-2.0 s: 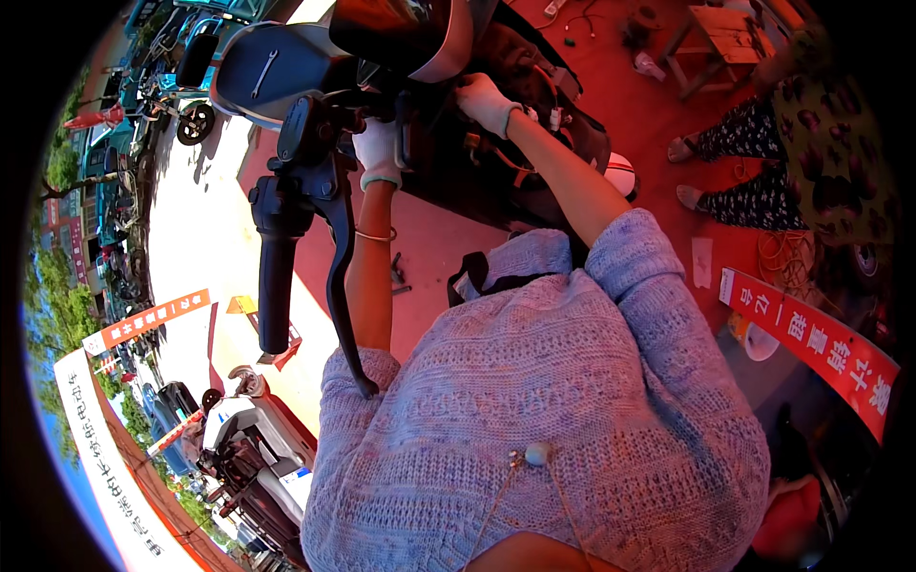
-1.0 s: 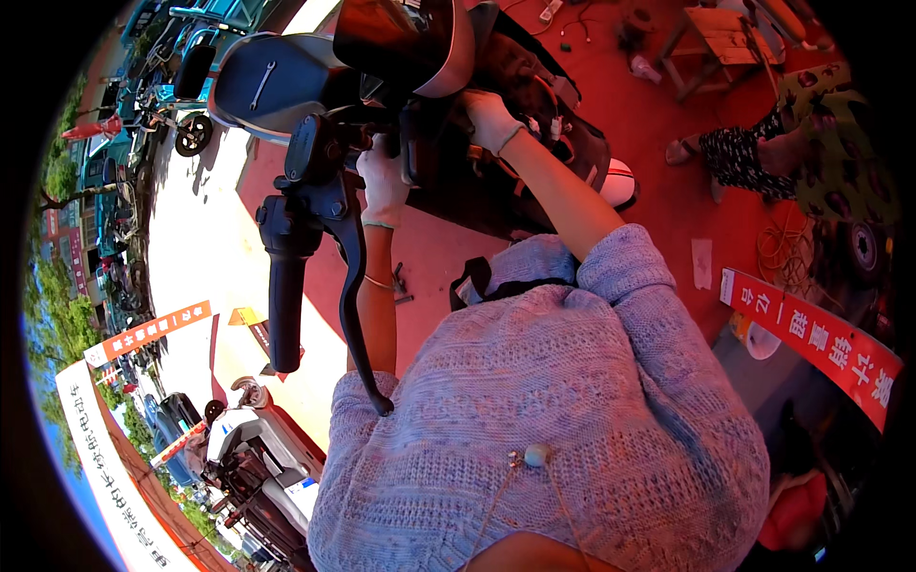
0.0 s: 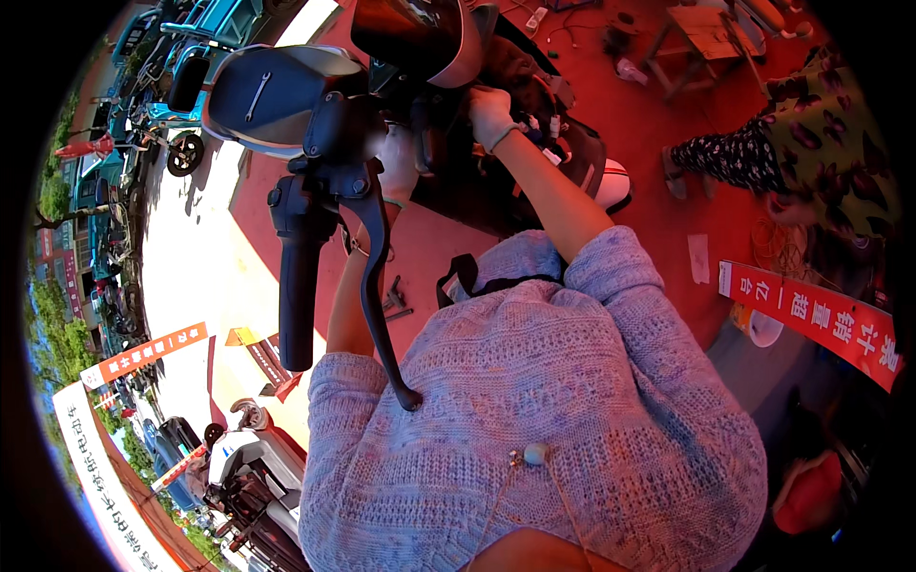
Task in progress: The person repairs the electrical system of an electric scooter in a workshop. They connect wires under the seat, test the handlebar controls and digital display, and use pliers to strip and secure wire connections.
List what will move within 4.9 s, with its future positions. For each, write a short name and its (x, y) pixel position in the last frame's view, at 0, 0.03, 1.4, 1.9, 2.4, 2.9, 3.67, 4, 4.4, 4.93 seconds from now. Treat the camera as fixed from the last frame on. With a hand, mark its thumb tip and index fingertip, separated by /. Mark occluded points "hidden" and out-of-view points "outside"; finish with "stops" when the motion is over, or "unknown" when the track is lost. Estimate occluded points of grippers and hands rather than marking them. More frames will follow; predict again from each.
blue wire connector: hidden hidden hidden hidden hidden (574, 104) (567, 191) (556, 185) (543, 178) (526, 170)
left hand: (409, 144)/(401, 138) (409, 145)/(400, 138) (411, 137)/(402, 132) (413, 139)/(398, 122) (399, 163)/(381, 136) (426, 215)/(420, 208) (535, 171)/(521, 174) (513, 168)/(521, 169) (515, 132)/(524, 131) (511, 141)/(518, 137)
right hand: (460, 88)/(455, 90) (458, 89)/(455, 92) (446, 98)/(442, 100) (475, 96)/(469, 104) (465, 87)/(463, 86) (571, 83)/(571, 94) (563, 171)/(550, 175) (567, 160)/(561, 163) (539, 131)/(530, 123) (532, 159)/(526, 161)

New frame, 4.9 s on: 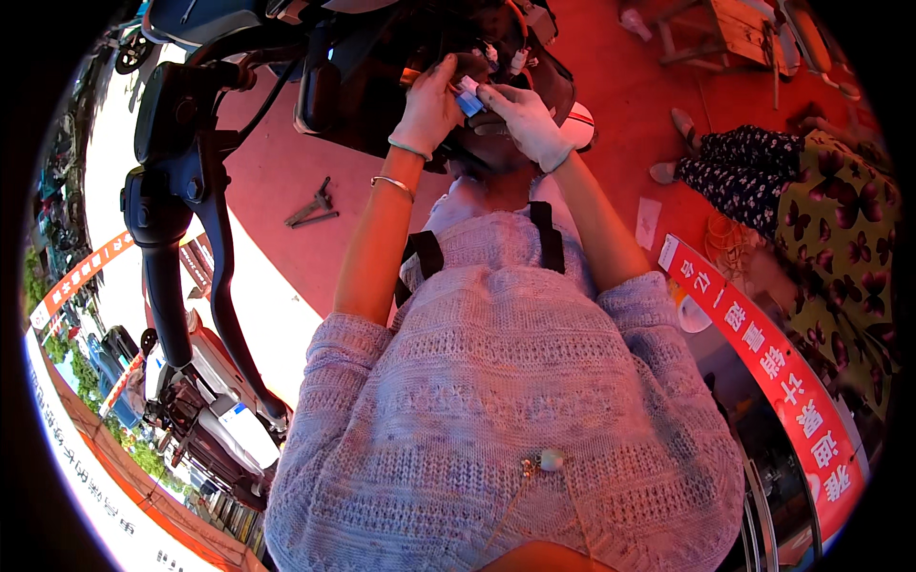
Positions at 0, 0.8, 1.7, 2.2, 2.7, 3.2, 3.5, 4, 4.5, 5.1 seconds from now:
blue wire connector: (469, 104) (502, 85) (517, 34) (520, 34) (504, 73) (455, 85) (410, 138) (374, 179) (340, 189) (342, 178)
left hand: (457, 69)/(469, 64) (479, 66)/(480, 75) (505, 92)/(497, 80) (521, 91)/(507, 78) (491, 85)/(494, 88) (418, 126)/(415, 109) (396, 154)/(389, 146) (364, 201)/(352, 186) (334, 202)/(335, 187) (336, 184)/(340, 172)
right hand: (478, 94)/(473, 93) (516, 65)/(513, 66) (517, 35)/(512, 34) (513, 40)/(513, 34) (507, 84)/(515, 81) (456, 98)/(458, 85) (409, 146)/(423, 133) (376, 189)/(379, 170) (340, 200)/(349, 186) (344, 188)/(354, 176)

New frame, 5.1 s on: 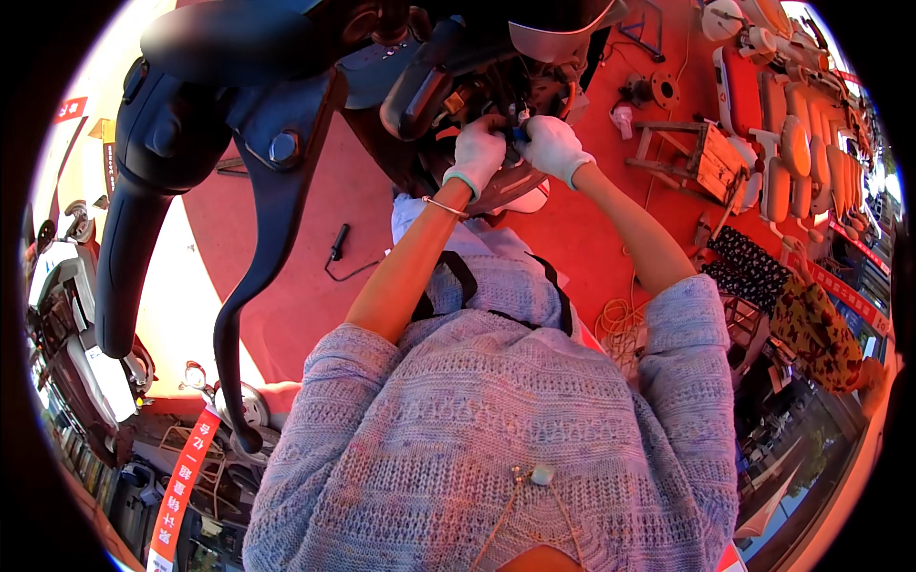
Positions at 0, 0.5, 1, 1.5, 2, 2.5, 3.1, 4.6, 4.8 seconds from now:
blue wire connector: (518, 132) (513, 134) (518, 139) (519, 133) (514, 135) (513, 140) (518, 142) (560, 142) (560, 142)
white plug on black cable: hidden hidden hidden hidden hidden hidden hidden (530, 164) (516, 147)
left hand: (497, 131)/(504, 123) (488, 134)/(503, 123) (494, 136)/(497, 124) (498, 135)/(499, 141) (489, 130)/(499, 148) (487, 134)/(500, 137) (516, 158)/(521, 139) (533, 135)/(542, 136) (519, 118)/(530, 119)
right hand: (518, 142)/(530, 138) (512, 142)/(525, 143) (511, 143)/(520, 147) (513, 143)/(521, 147) (519, 147)/(521, 138) (509, 149)/(517, 146) (508, 148)/(515, 159) (543, 169)/(535, 158) (545, 165)/(536, 156)

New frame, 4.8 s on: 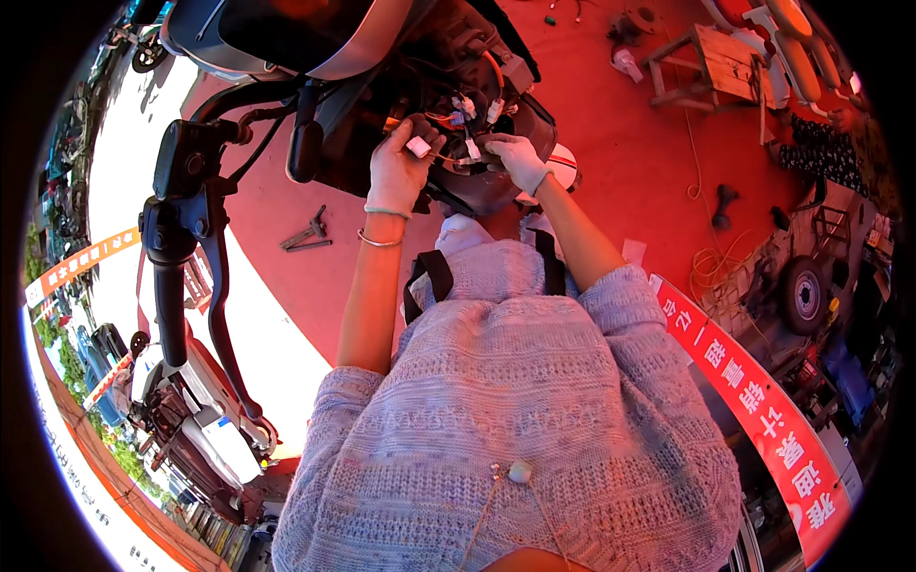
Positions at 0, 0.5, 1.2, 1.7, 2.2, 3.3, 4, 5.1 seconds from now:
white plug on black cable: (418, 146) (427, 154) (434, 147) (438, 144) (445, 148) (431, 143) stops
small white harness connector: (472, 149) (461, 133) (458, 135) (459, 136) (457, 140) (443, 138) (438, 147) (434, 143)
left hand: (405, 122)/(417, 117) (413, 134)/(432, 125) (422, 140)/(431, 132) (424, 134)/(436, 126) (443, 147)/(441, 137) (429, 149)/(419, 140) (423, 149)/(431, 148) (419, 151)/(422, 144)
right hand: (485, 144)/(477, 140) (472, 130)/(462, 136) (469, 125)/(461, 128) (470, 127)/(462, 131) (467, 130)/(460, 135) (451, 141)/(440, 136) stops

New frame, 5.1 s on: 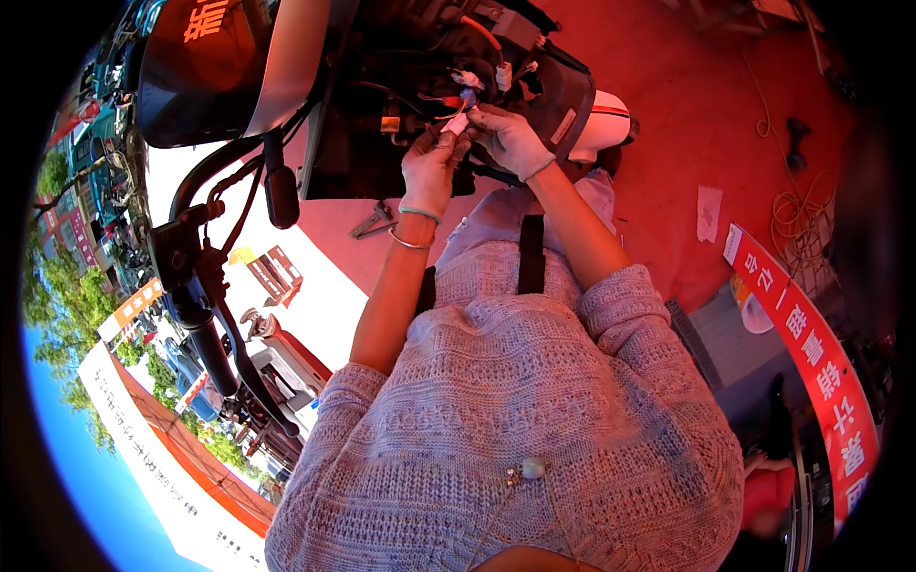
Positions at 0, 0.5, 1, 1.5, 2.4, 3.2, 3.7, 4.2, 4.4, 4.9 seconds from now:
left hand: (447, 131)/(452, 121) (456, 128)/(450, 121) (458, 133)/(453, 128) (463, 132)/(458, 133) (474, 124)/(462, 135) (379, 187)/(392, 173) (198, 365)/(196, 316) (186, 295)/(173, 280) (184, 288)/(171, 277) (183, 313)/(175, 295)
right hand: (477, 110)/(468, 112) (479, 114)/(467, 113) (481, 115)/(469, 112) (480, 111)/(471, 113) (482, 106)/(486, 128) (511, 87)/(503, 101) (499, 83)/(493, 100) (404, 161)/(397, 169) (477, 154)/(464, 159) (662, 91)/(641, 96)

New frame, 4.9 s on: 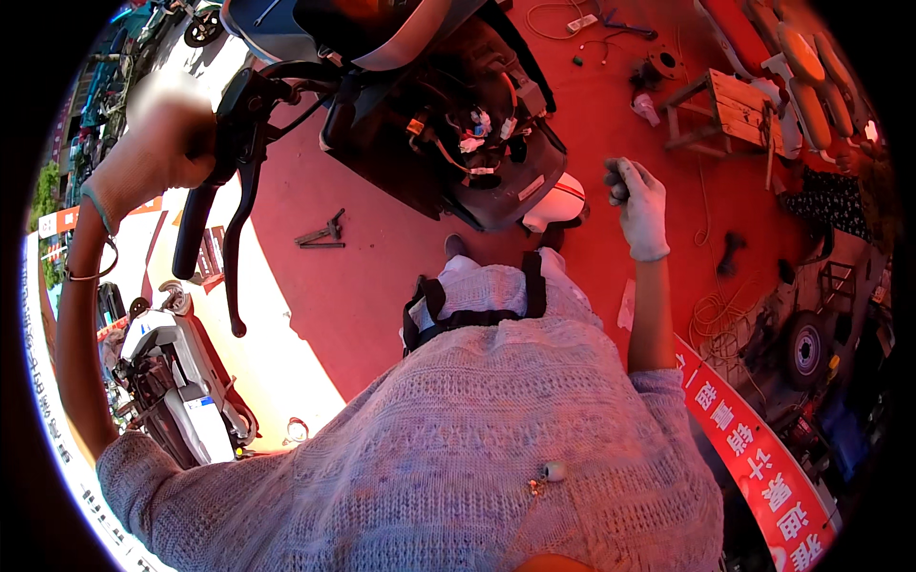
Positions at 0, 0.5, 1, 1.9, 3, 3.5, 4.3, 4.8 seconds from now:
left hand: (199, 168)/(201, 149) (202, 151)/(203, 137) (205, 156)/(202, 137) (584, 12)/(597, 19) outside outside outside outside
right hand: (623, 160)/(608, 162) (642, 166)/(629, 171) (634, 175)/(620, 179) (733, 85)/(725, 91) outside outside outside outside

